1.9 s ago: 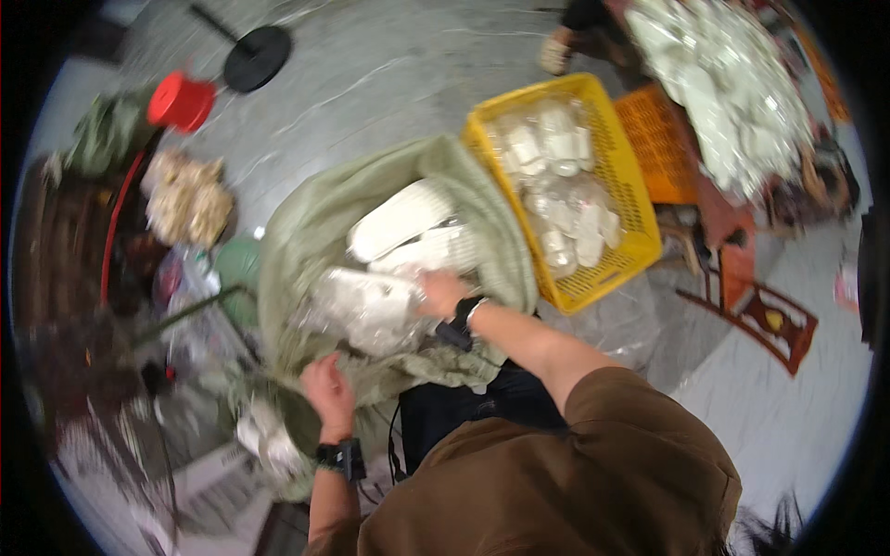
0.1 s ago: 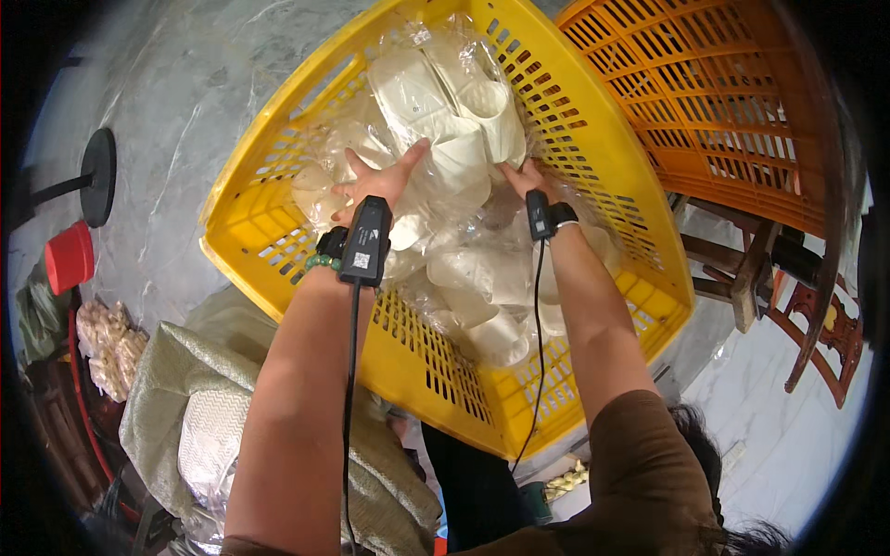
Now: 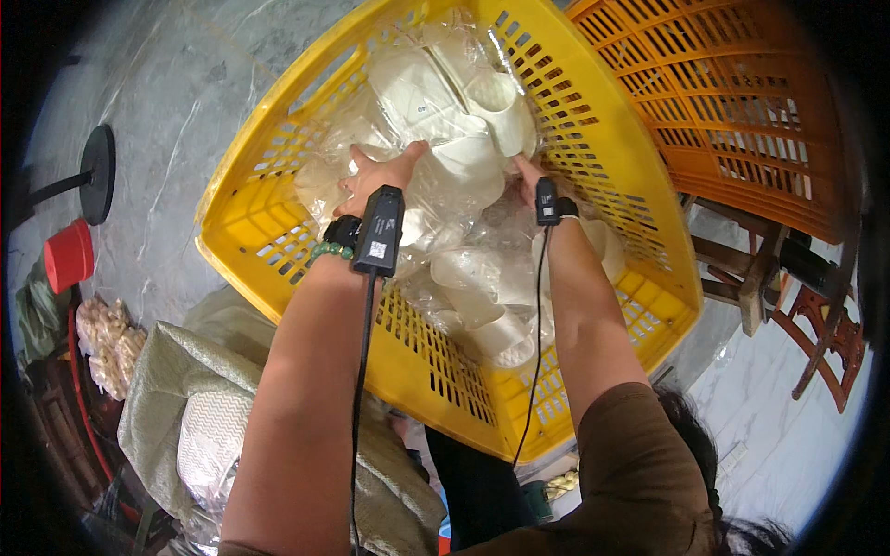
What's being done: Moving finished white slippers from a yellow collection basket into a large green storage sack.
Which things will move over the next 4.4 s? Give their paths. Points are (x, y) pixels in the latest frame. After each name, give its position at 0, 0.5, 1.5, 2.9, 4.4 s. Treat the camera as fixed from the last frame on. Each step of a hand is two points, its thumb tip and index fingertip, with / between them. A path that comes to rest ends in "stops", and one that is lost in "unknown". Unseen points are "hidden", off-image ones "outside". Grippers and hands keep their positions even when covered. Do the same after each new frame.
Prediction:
large green woven sack: (243, 424) (243, 424) (243, 424) (243, 424) (294, 419)
bundle of bagged white slippers: (445, 125) (445, 147) (452, 150) outside (288, 447)
left hand: (424, 150)/(345, 154) (398, 148)/(352, 158) (437, 191)/(395, 189) outside (296, 500)/(300, 494)
right hand: (510, 149)/(521, 152) (538, 138)/(517, 143) (518, 183)/(499, 183) outside (315, 340)/(329, 311)

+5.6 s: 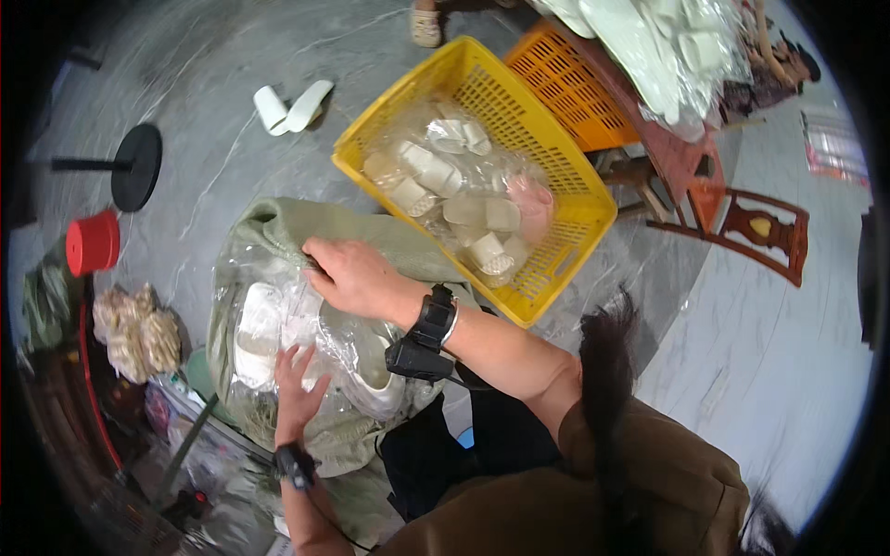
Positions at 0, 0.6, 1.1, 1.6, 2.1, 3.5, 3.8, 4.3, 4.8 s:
large green woven sack: (334, 327) (322, 302) stops
bundle of bagged white slippers: (313, 334) (325, 314) (325, 314) (325, 314) (325, 314) (325, 314) (325, 314) hidden hidden
bundle of bagged white and pink slippers: (503, 225) (503, 225) (491, 223) (485, 228) (482, 230) (571, 193) (580, 239) (342, 380) (358, 328)
left hand: (321, 379)/(307, 357) (502, 186)/(496, 193) (468, 207)/(437, 236) (463, 217)/(422, 232) (465, 214)/(429, 234) (561, 207)/(520, 212) (562, 258)/(510, 240) (278, 469)/(299, 440) (292, 382)/(319, 371)
right hand: (314, 272)/(312, 256) (532, 212)/(534, 205) (508, 189)/(530, 181) (500, 193)/(508, 181) (493, 189)/(493, 167) (607, 192)/(593, 197) (639, 220)/(614, 222) (290, 403)/(297, 399) (270, 332)/(268, 313)

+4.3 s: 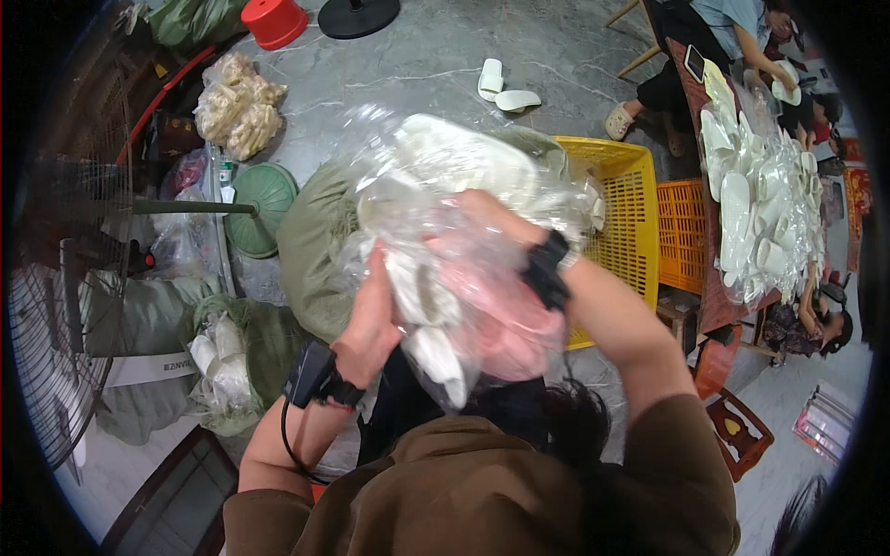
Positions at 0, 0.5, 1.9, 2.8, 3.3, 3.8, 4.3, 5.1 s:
large green woven sack: (334, 250) (334, 250) (335, 246) (365, 231) (377, 238) (383, 211) (426, 214) (430, 233)
bundle of bagged white and pink slippers: (459, 250) (454, 248) (454, 247) (446, 233) (429, 233) (384, 254) (414, 287) (430, 258)
left hand: (382, 246)/(414, 247) (371, 237)/(387, 254) (330, 309)/(331, 301) (354, 227)/(323, 210) (335, 237)/(333, 228) (251, 165)/(260, 143) (338, 198)/(335, 198) (355, 213)/(354, 214)
right hand: (444, 217)/(439, 224) (442, 179)/(439, 172) (440, 287)/(399, 250) (363, 308)/(355, 287) (457, 120)/(475, 85) (394, 249)/(378, 197) (406, 195)/(407, 185) (392, 265)/(395, 206)

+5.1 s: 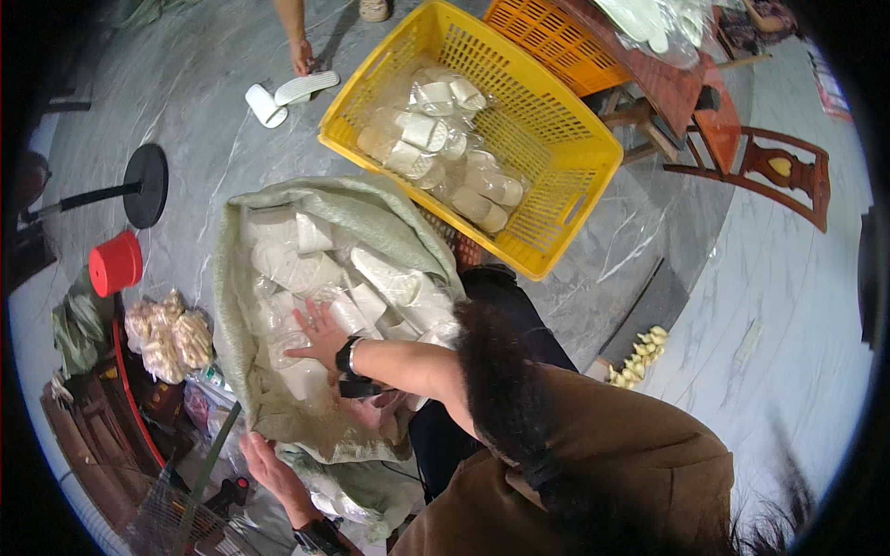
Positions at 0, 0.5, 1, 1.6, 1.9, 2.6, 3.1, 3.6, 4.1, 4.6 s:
large green woven sack: (334, 317) (335, 312) (333, 296) stops
bundle of bagged white and pink slippers: (355, 334) (373, 324) (373, 324) (373, 324) (373, 324) (373, 324) (373, 324) (373, 324) hidden hidden
bundle of bagged white slippers: (424, 125) (424, 125) (424, 125) (427, 126) (424, 131) (418, 132) (428, 119) (482, 108) (405, 232) (314, 339)
left hand: (252, 438)/(258, 422) (277, 405)/(270, 391) (367, 181)/(357, 142) (424, 106)/(375, 122) (429, 103)/(384, 122) (419, 119)/(380, 131) (434, 123)/(392, 129) (519, 142)/(477, 126) (429, 425)/(344, 349) (361, 410)/(283, 398)
right hand: (330, 384)/(284, 348) (421, 221)/(414, 220) (478, 141)/(483, 141) (486, 96)/(480, 105) (457, 110)/(452, 117) (448, 116)/(442, 123) (455, 122)/(447, 123) (530, 135)/(505, 137) (460, 348)/(424, 346) (359, 390)/(360, 401)

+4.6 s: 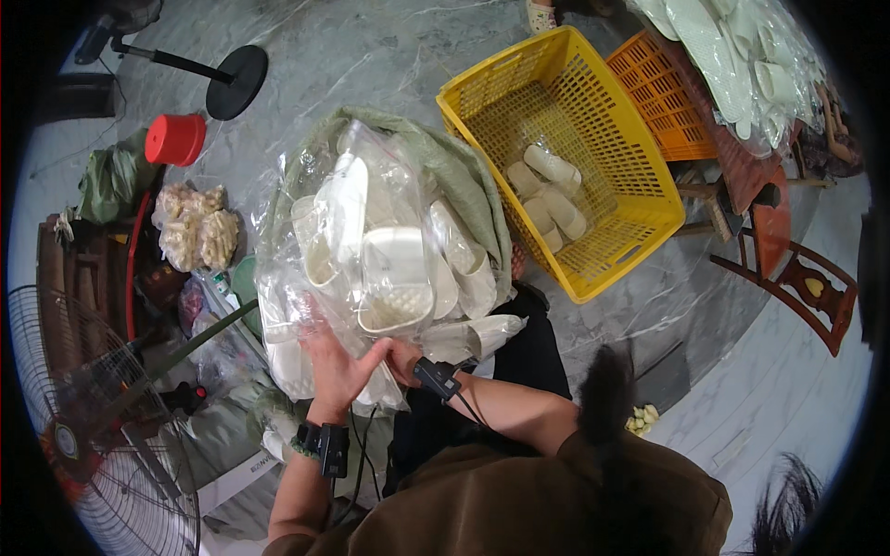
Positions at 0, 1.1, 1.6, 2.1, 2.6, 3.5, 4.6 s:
large green woven sack: (389, 236) (389, 236) (389, 236) (389, 236) (389, 236) (339, 296) (341, 309)
bundle of bagged white slippers: (362, 264) (337, 299) (328, 320) (365, 290) (374, 259) (361, 330) (382, 326)
small bunch of bagged white slippers: (548, 195) (544, 189) (532, 201) (570, 178) (524, 199) (407, 216) (407, 216)
left hand: (385, 343)/(313, 297) (318, 326)/(313, 345) (302, 355)/(293, 363) (344, 314)/(322, 308) (411, 280)/(373, 254) (334, 342)/(326, 331) (291, 414)/(292, 409)
right hand: (379, 333)/(375, 345) (543, 201)/(538, 176) (532, 209)/(536, 202) (563, 179)/(572, 170) (551, 212)/(547, 171) (381, 359)/(353, 281) (326, 339)/(304, 306)

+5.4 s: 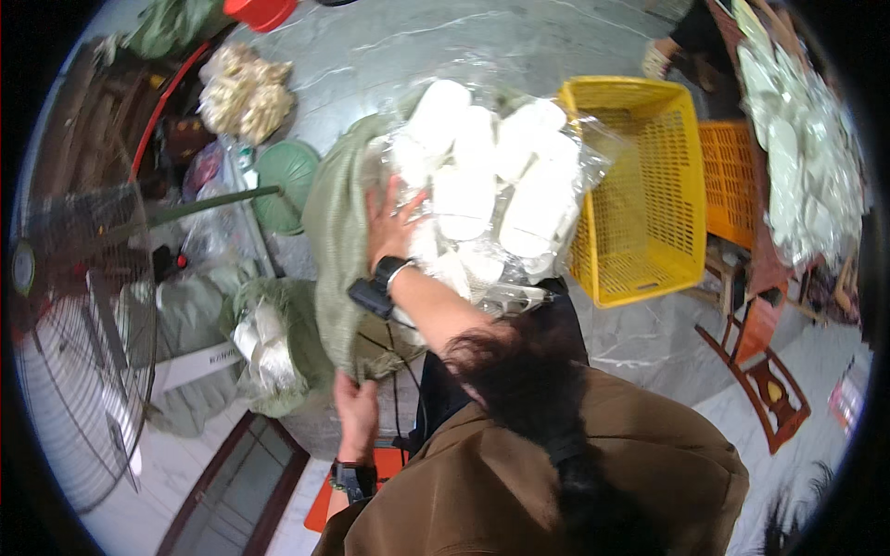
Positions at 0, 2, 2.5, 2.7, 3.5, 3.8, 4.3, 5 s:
large green woven sack: (382, 236) (436, 190) (436, 190) (436, 190) (436, 190) (436, 190) (436, 190) (431, 205)
yellow plastic basket: (633, 188) (620, 260) (598, 352) (604, 363) (617, 347) stops
bagged pair of white slippers: hidden (618, 324) (618, 324) (618, 324) (529, 263) (578, 299) (463, 256) (432, 262)
left hand: (372, 382)/(364, 356) (483, 243)/(510, 220) (485, 243)/(513, 222) (485, 246)/(511, 226) (462, 255)/(488, 236) (470, 266)/(499, 246) (429, 233)/(421, 195) (441, 249)/(448, 212)
right hand: (382, 224)/(375, 188) (575, 355)/(579, 354) (560, 436)/(559, 441) (561, 408)/(564, 407) (512, 274)/(518, 269) (562, 308)/(573, 304) (483, 279)/(482, 249) (561, 229)/(567, 228)

